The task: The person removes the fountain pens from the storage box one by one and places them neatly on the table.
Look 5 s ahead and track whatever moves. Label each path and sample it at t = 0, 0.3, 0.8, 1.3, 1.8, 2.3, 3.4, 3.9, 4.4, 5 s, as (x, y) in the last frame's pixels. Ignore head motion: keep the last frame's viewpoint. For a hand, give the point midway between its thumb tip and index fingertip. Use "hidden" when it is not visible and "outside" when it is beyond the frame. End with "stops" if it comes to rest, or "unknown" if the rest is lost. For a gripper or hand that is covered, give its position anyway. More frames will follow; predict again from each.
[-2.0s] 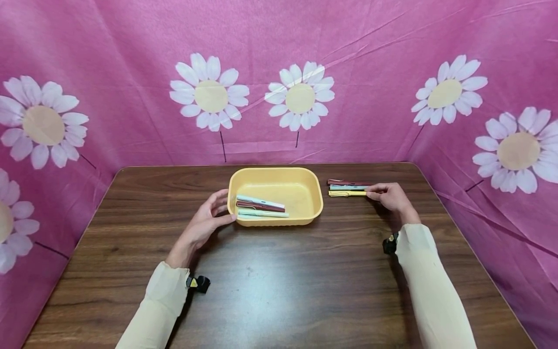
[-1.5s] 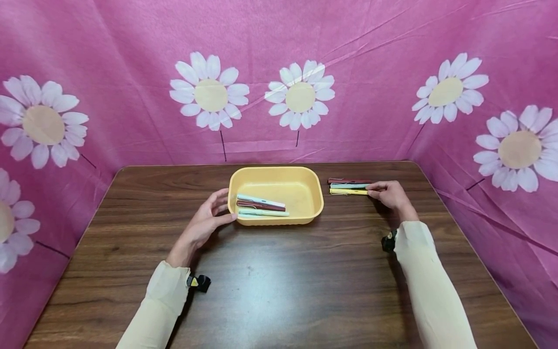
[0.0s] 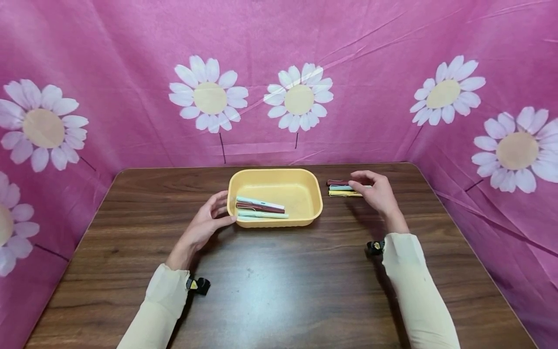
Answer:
right hand: (358, 179) (345, 178) (331, 176) (317, 179) (298, 185) (288, 189) (279, 195) (273, 204) (276, 211) (276, 201)

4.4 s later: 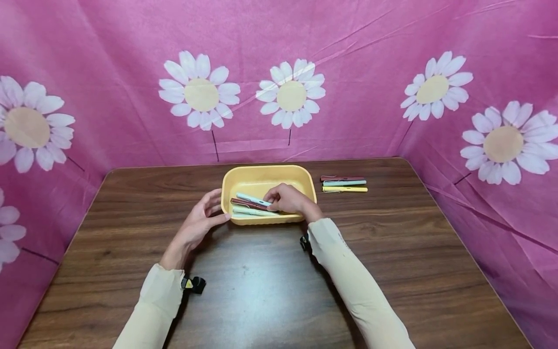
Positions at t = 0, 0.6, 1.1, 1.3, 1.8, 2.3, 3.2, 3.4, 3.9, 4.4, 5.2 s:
light blue fountain pen: (258, 201) (259, 195) (262, 188) (267, 187) (281, 182) (293, 181) (313, 182) (316, 183) (323, 185) (334, 187) (344, 195)
right hand: (270, 208) (270, 198) (275, 189) (281, 186) (296, 185) (310, 182) (330, 183) (334, 183) (341, 187) (352, 188) (363, 196)

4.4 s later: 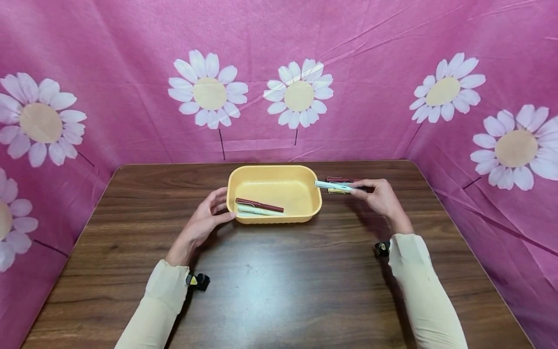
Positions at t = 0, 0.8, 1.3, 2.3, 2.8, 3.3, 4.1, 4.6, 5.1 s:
light blue fountain pen: (340, 188) (350, 196) stops
right hand: (358, 189) (369, 198) (370, 198) (370, 198) (370, 195) (369, 191) (356, 187) (347, 180) (333, 178)

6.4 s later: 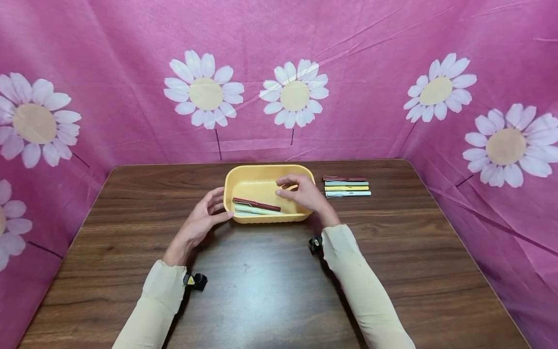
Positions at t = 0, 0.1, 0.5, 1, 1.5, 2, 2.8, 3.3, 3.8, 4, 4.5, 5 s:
dark red fountain pen: (256, 205) (256, 205) (256, 205) (256, 204) (256, 204) (256, 204) (264, 196) (281, 189) (299, 188) (305, 187) (319, 186) (331, 188)
right hand: (282, 189) (280, 190) (275, 197) (273, 208) (273, 208) (274, 208) (284, 197) (300, 190) (318, 190) (324, 190) (339, 189) (351, 190)

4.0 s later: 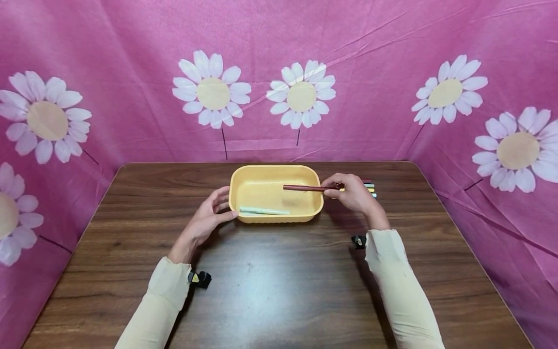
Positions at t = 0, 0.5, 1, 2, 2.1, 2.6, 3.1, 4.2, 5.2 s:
dark red fountain pen: (310, 188) (325, 187) (337, 189) (350, 198) (351, 199) (352, 201) stops
right hand: (330, 191) (345, 190) (357, 192) (371, 200) (372, 200) (374, 203) (375, 204) (379, 196) (357, 176)

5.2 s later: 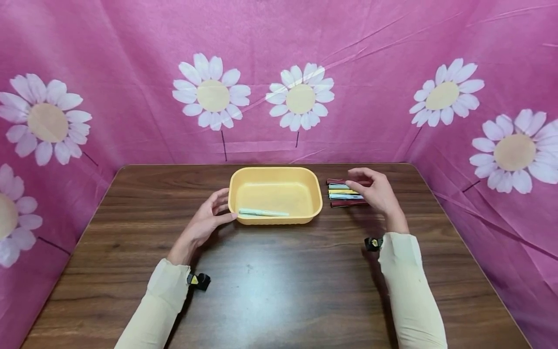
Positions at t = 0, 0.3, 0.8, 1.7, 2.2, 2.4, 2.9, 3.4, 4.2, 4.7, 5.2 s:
pale green fountain pen: (264, 212) (264, 212) (264, 212) (264, 212) (264, 212) (264, 212) (264, 212) (264, 211) (265, 204) (273, 197) (282, 196)
right hand: (356, 178) (349, 176) (331, 179) (298, 192) (283, 200) (279, 203) (277, 212) (278, 215) (278, 210) (287, 201) (298, 199)

